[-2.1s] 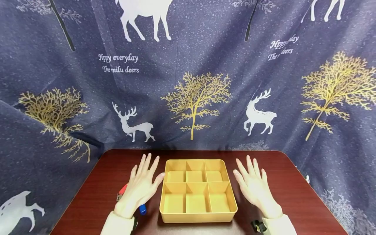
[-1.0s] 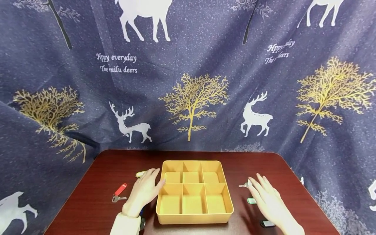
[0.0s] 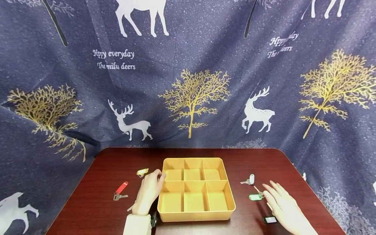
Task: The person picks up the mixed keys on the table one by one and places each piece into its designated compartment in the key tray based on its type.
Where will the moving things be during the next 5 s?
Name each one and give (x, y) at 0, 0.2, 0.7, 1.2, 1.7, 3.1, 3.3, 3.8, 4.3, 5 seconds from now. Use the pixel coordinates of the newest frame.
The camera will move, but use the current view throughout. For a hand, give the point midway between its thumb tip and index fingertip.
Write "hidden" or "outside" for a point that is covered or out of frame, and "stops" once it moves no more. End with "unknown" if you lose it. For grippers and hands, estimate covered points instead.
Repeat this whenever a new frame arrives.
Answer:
key with black tag: (270, 220) (270, 220) (270, 220) (270, 220) (270, 220) (271, 218) (271, 218) (266, 215) (266, 214) (258, 191)
right hand: (263, 192) (264, 193) (266, 197) (271, 206) (275, 216) (273, 211) (274, 212) (276, 211) (276, 209) (267, 188)

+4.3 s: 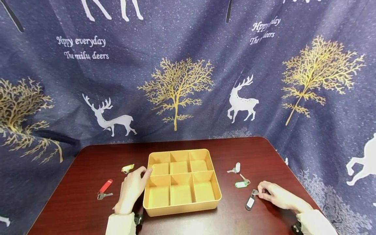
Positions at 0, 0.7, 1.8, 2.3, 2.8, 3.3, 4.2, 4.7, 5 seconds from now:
key with black tag: (251, 202) (242, 180) (216, 169) (208, 179) (202, 191) (200, 195) stops
right hand: (260, 196) (251, 177) (224, 170) (215, 180) (208, 187) (205, 192) (204, 193) (209, 178) (218, 172)

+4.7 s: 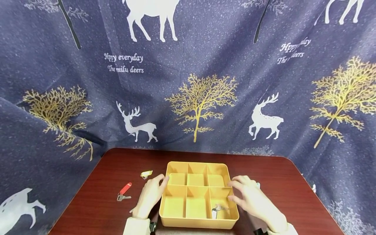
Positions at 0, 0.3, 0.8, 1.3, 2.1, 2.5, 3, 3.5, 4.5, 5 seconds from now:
right hand: (227, 193) (237, 187) (249, 182) (262, 182) (273, 197) (269, 200) (265, 203) (263, 207) (269, 208) (272, 207)

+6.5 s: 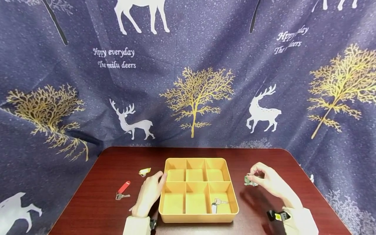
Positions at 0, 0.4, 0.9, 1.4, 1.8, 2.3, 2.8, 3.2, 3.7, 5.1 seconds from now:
key with green tag: (248, 179) (237, 171) (223, 168) (213, 173) (210, 174) stops
right hand: (250, 177) (240, 168) (225, 166) (215, 170) (212, 175) (215, 177) (213, 175) (212, 169) (218, 166) (264, 162)

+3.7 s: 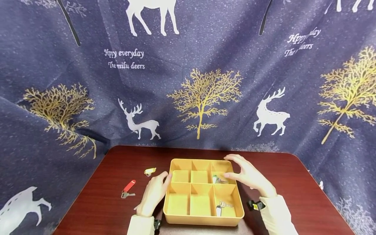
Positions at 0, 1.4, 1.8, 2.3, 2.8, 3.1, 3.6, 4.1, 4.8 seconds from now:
key with white tag: (262, 185) (262, 185) (262, 185) (262, 185) (262, 185) (262, 183) (258, 183) (253, 184) (253, 183)
right hand: (224, 168) (271, 166) (267, 173) (261, 180) (257, 188) (256, 189) (256, 189) (254, 188) (258, 188)

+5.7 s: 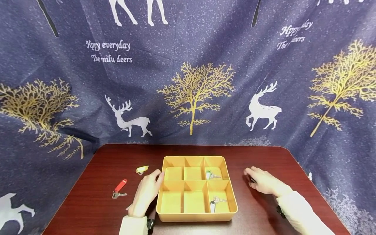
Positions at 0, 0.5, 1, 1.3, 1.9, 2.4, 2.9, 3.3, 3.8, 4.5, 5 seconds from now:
key with white tag: (252, 180) (255, 182) (255, 184) (258, 185) (252, 166) (237, 163) (219, 160) (204, 161) (199, 165) (193, 173) (193, 174)
right hand: (249, 182) (257, 188) (261, 189) (262, 190) (253, 174) (243, 166) (225, 160) (210, 161) (202, 163) (193, 170) (192, 174)

